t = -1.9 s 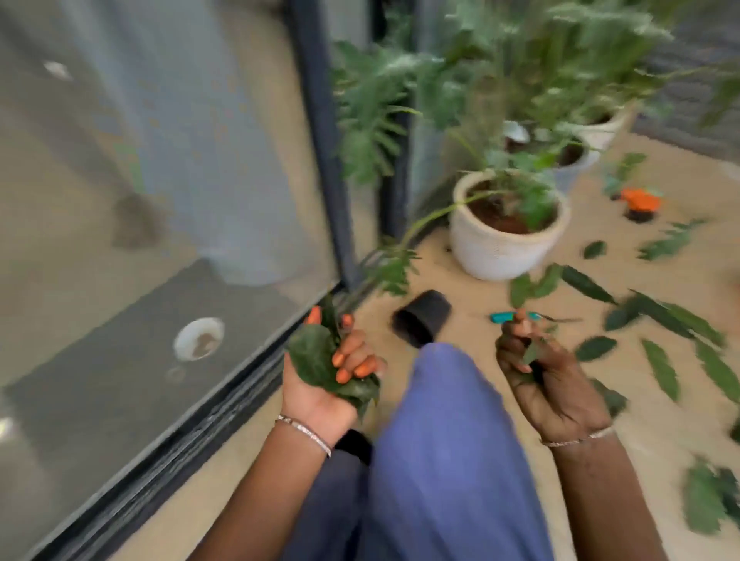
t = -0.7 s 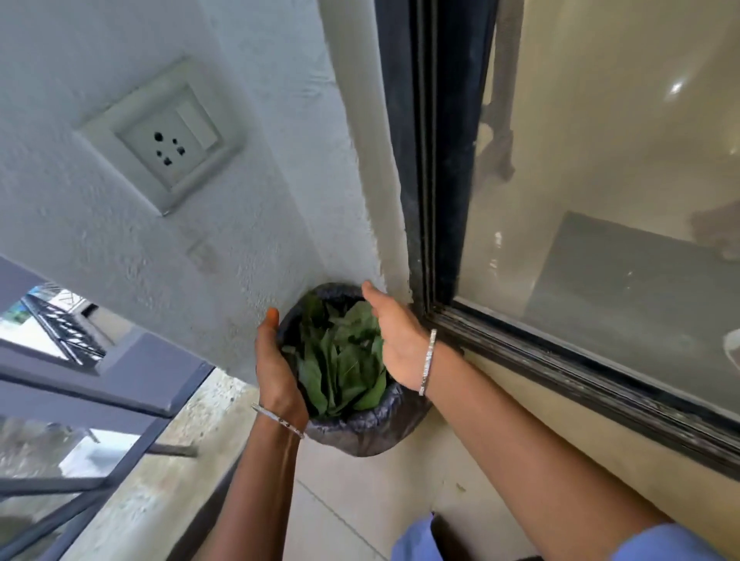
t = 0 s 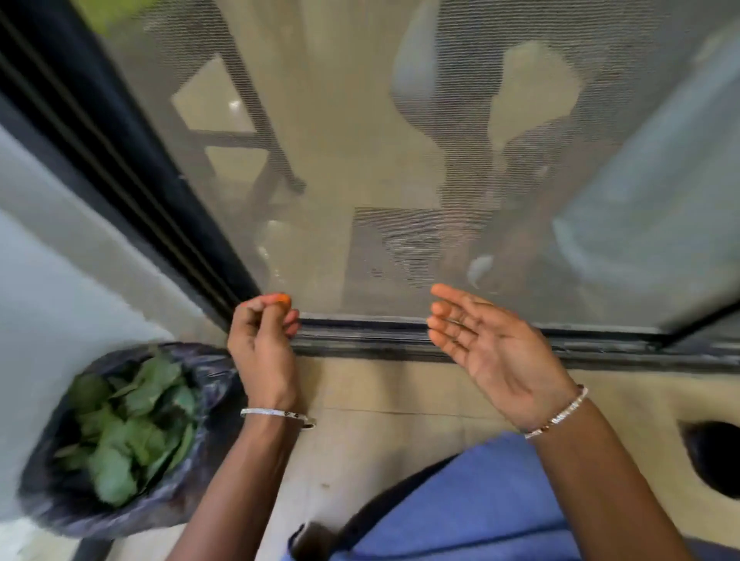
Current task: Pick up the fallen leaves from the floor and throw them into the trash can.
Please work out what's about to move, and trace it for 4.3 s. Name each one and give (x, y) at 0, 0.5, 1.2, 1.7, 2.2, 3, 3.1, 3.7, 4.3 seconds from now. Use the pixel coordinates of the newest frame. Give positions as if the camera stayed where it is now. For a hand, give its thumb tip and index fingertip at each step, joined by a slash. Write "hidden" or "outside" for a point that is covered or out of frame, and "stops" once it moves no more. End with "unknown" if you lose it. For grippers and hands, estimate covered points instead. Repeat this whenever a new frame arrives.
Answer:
left hand: (282, 301)/(283, 300) outside outside outside outside outside outside outside outside
right hand: (463, 302)/(434, 292) outside outside outside outside outside outside outside outside

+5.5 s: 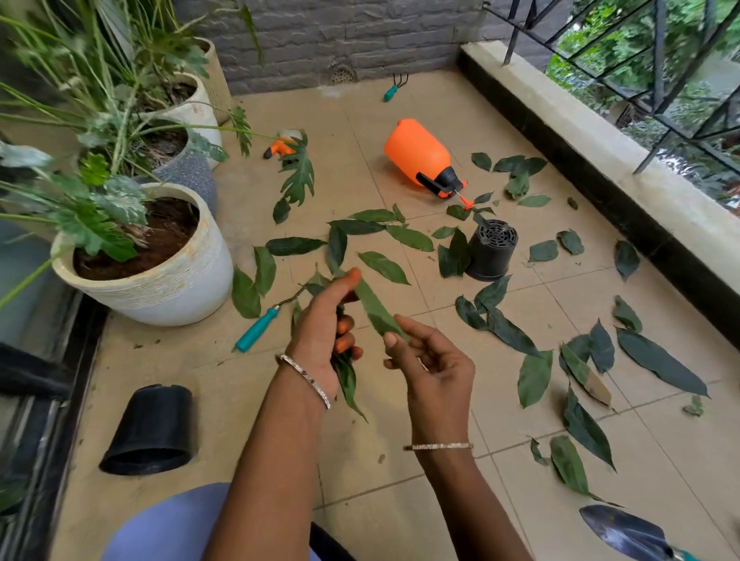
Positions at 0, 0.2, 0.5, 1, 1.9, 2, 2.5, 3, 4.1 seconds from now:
broad green leaf: (343, 372) (323, 371) (269, 339) (273, 343) (344, 359) (344, 358) (354, 356) (372, 357) (374, 356)
light green oval leaf: (377, 309) (295, 284) (238, 321) (246, 330) hidden hidden hidden hidden hidden
dark green leaf: (321, 365) (321, 365) (321, 365) (320, 363) (363, 350) (368, 355) (379, 357) (394, 358) hidden
green oval leaf: (534, 377) (534, 377) (534, 377) (534, 377) (534, 377) (534, 377) (537, 367) (483, 330) (384, 349)
dark pointed leaf: (587, 429) (587, 429) (587, 429) (587, 429) (587, 429) (587, 429) (587, 429) (587, 429) (576, 402)
left hand: (359, 267)/(363, 298) (326, 267)/(337, 293) (222, 288)/(241, 292) (227, 294)/(245, 291) (351, 284)/(351, 308) (351, 281)/(352, 307) (367, 279)/(361, 307) (392, 273)/(399, 302) (382, 280)/(396, 295)
right hand: (391, 340)/(397, 322) (328, 344)/(327, 325) (359, 370)/(359, 364) (326, 381)/(325, 374) (419, 332)/(404, 330) (467, 351)/(459, 349) (509, 398)/(517, 377) (487, 367)/(483, 353) (559, 433)/(559, 431)

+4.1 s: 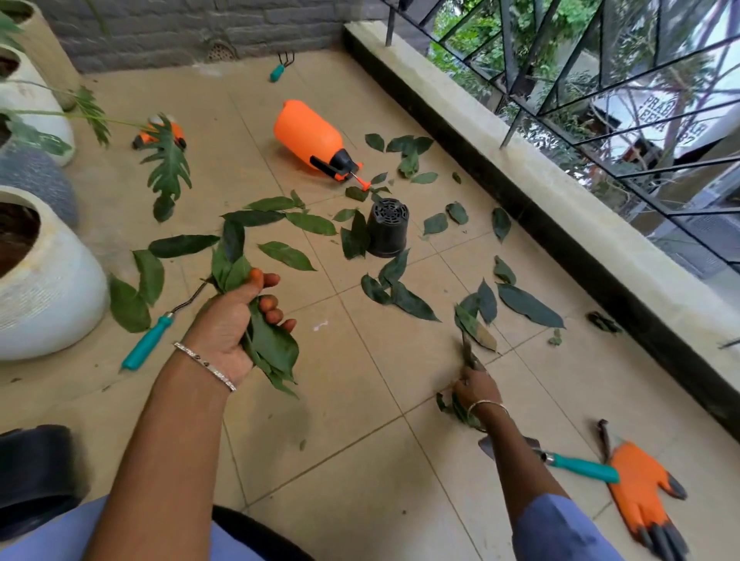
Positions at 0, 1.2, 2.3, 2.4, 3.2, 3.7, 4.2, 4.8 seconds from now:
green leaf with stem: (465, 414) (465, 414) (465, 414) (465, 414) (465, 414) (465, 414) (465, 414) (479, 368)

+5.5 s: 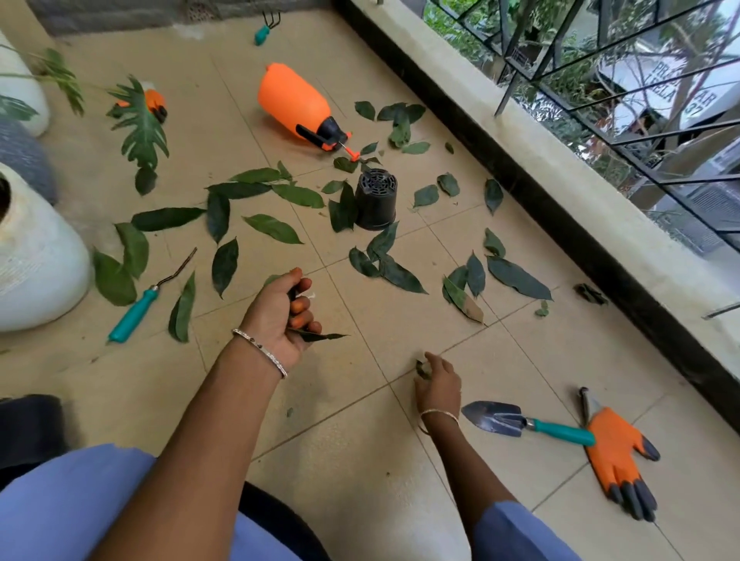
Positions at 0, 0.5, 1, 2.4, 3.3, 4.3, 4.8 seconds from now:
green leaf with stem: (303, 331) (296, 334) (302, 332) (296, 327) (300, 330) (192, 318) (209, 315)
small curled leaf scrap: (422, 369) (376, 304) (303, 309) hidden hidden hidden hidden
brown and green leaf: (464, 301) (464, 301) (464, 301) (307, 319) hidden hidden hidden
dark slender leaf: (400, 274) (400, 274) (400, 274) (400, 274) (367, 296) (212, 324) hidden
small dark oval leaf: (363, 263) (363, 263) (363, 263) (363, 263) (363, 263) (351, 270) (244, 256)
left hand: (301, 274)/(308, 287) (298, 264)/(308, 287) (286, 260)/(297, 298) (275, 259)/(291, 285) (308, 243)/(312, 275) (178, 229)/(183, 256) (213, 209)/(238, 246)
right hand: (420, 377)/(427, 357) (374, 317)/(383, 315) (321, 316)/(313, 297) (329, 298)/(320, 302) (374, 306)/(380, 302) (357, 287)/(358, 286) (262, 287)/(261, 277)

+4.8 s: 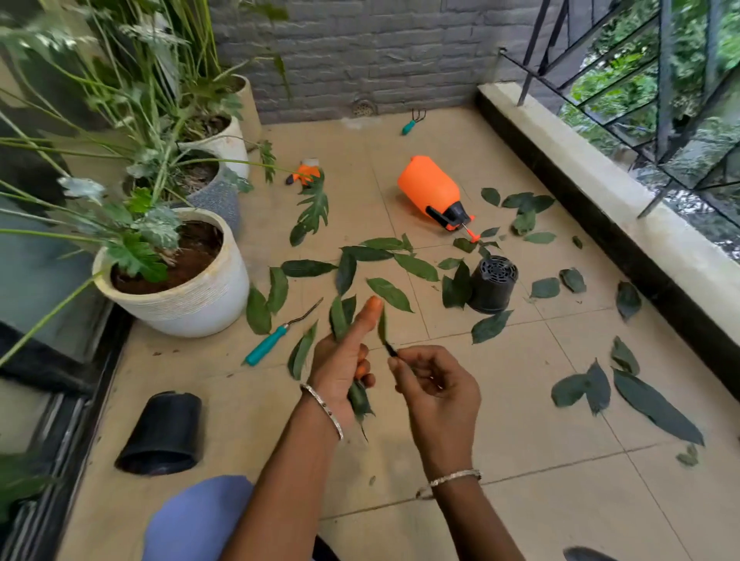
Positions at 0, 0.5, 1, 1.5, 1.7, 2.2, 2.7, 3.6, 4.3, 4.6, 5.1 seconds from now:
green leaf with stem: (353, 382) (250, 325) (187, 290) (284, 334) (296, 337) (283, 325) (289, 325) (234, 262) hidden hidden hidden
narrow green leaf: (302, 350) (302, 350) (302, 350) (304, 331) (305, 336) (289, 312) (286, 300) hidden hidden hidden hidden
dark green oval leaf: (342, 318) (342, 318) (342, 318) (342, 318) (342, 318) (339, 322) (336, 299) (324, 219) hidden hidden hidden
left hand: (380, 297)/(383, 324) (254, 260)/(264, 272) (201, 230)/(196, 244) (309, 339)/(298, 344) (314, 341)/(290, 334) (296, 327)/(293, 328) (297, 315)/(297, 309) (235, 222)/(248, 219) unknown
right hand: (396, 365)/(399, 357) (417, 354)/(413, 363) (367, 295)/(362, 302) (350, 325)/(349, 323) (343, 317)/(343, 309) (335, 329)/(338, 309) (385, 288)/(389, 281) (329, 213)/(308, 188) unknown

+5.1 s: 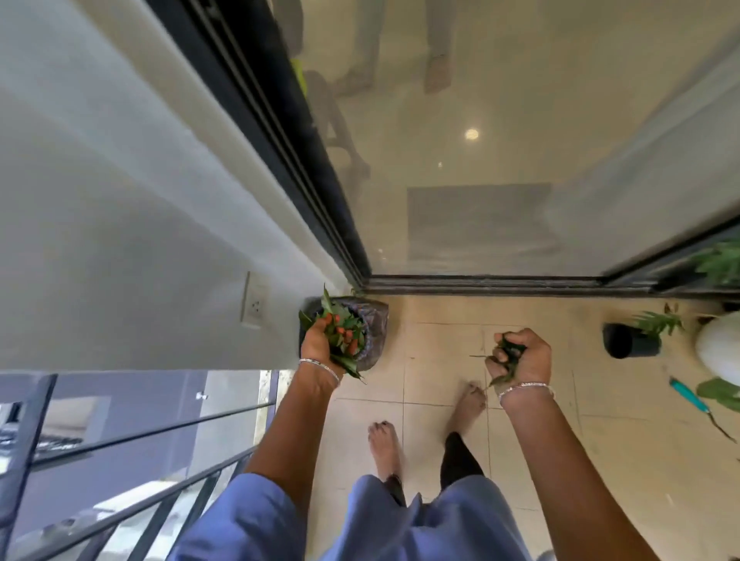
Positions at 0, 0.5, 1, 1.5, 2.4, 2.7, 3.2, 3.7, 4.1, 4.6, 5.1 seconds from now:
green leaf with stem: (339, 335) (300, 363) (323, 347) (316, 340) hidden hidden hidden hidden hidden hidden hidden
dark green oval leaf: (506, 356) (379, 352) (351, 342) hidden hidden hidden hidden hidden hidden hidden hidden
left hand: (334, 318)/(343, 311) (298, 347)/(301, 350) (315, 323)/(322, 327) (303, 329)/(315, 329) (430, 324)/(440, 327) (629, 341)/(627, 348) outside outside outside outside outside
right hand: (507, 342)/(519, 346) (379, 337)/(381, 339) (352, 331)/(352, 328) (346, 308)/(348, 317) (575, 385)/(560, 365) outside outside outside outside outside outside

